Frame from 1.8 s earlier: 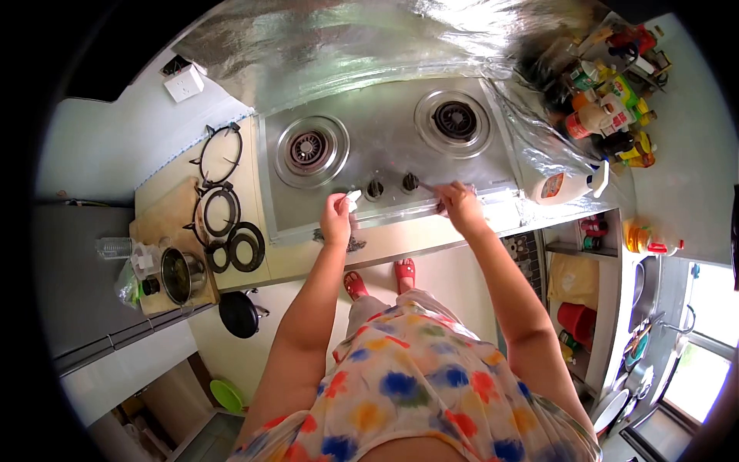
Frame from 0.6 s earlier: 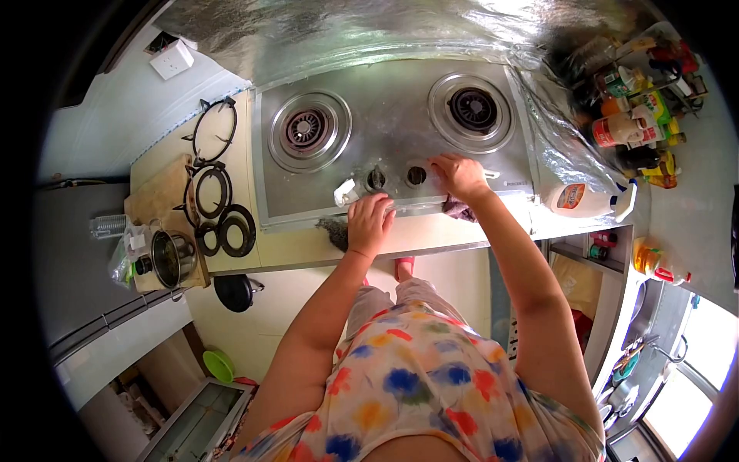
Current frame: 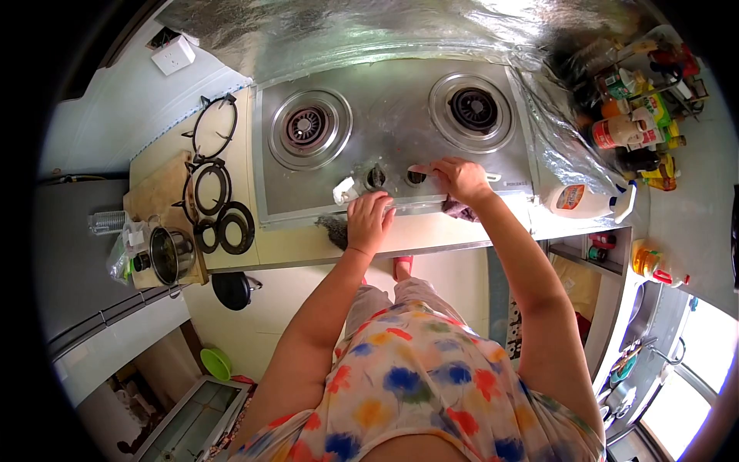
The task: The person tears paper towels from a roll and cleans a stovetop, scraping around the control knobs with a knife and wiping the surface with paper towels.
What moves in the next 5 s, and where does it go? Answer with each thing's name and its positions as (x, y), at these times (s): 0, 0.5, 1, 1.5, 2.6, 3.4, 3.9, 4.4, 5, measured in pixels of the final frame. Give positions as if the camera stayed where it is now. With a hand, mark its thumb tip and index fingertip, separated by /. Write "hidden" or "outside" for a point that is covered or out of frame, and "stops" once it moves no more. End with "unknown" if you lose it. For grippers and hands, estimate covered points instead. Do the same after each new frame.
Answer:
small knife with pale handle: (426, 170) (424, 173) (426, 169) (427, 174) (425, 171) (425, 192) (425, 177) (429, 195) (419, 181)
right hand: (435, 173)/(434, 167) (436, 175)/(433, 170) (437, 172)/(435, 166) (440, 180)/(439, 175) (437, 178)/(436, 173) (434, 198)/(432, 193) (434, 185)/(434, 179) (435, 200)/(434, 193) (428, 188)/(430, 183)

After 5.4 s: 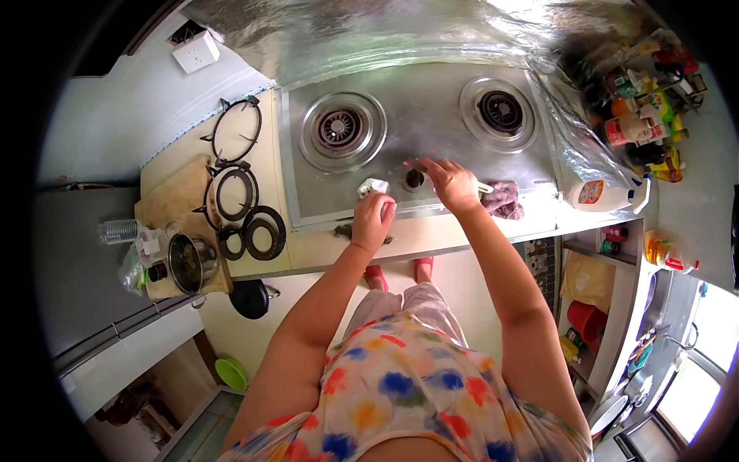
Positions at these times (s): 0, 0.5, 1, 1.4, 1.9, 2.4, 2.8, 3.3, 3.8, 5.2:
small knife with pale handle: (419, 165) (419, 166) (421, 168) (418, 173) (430, 199) (422, 179) (426, 182) (430, 189) (428, 188) (417, 205)
right hand: (431, 174)/(424, 161) (430, 172)/(422, 161) (433, 177)/(423, 165) (432, 180)/(426, 172) (442, 205)/(434, 195) (431, 188)/(424, 174) (435, 188)/(426, 177) (440, 197)/(431, 186) (435, 196)/(426, 179) (420, 214)/(421, 199)

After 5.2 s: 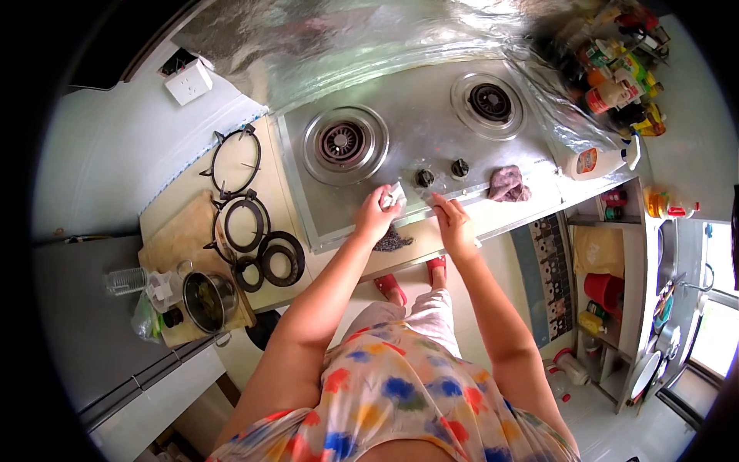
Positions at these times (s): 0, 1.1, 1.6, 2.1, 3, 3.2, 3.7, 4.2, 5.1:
small knife with pale handle: (433, 202) (458, 230) (470, 207) (453, 198) (446, 189) (445, 191) (438, 193) (439, 194) (441, 224)
crumpled white paper towel: (394, 196) (401, 208) (431, 209) (407, 203) (407, 200) (407, 200) (407, 205) (405, 200) (427, 222)
left hand: (397, 204)/(385, 186) (397, 200)/(400, 198) (430, 201)/(428, 194) (407, 196)/(406, 193) (407, 194)/(406, 186) (406, 195)/(405, 187) (407, 196)/(405, 188) (402, 193)/(401, 185) (428, 223)/(428, 203)
right hand: (438, 210)/(436, 195) (463, 242)/(462, 225) (477, 221)/(477, 204) (457, 207)/(456, 189) (451, 195)/(445, 184) (448, 195)/(443, 185) (441, 200)/(438, 190) (442, 198)/(437, 189) (439, 243)/(442, 232)

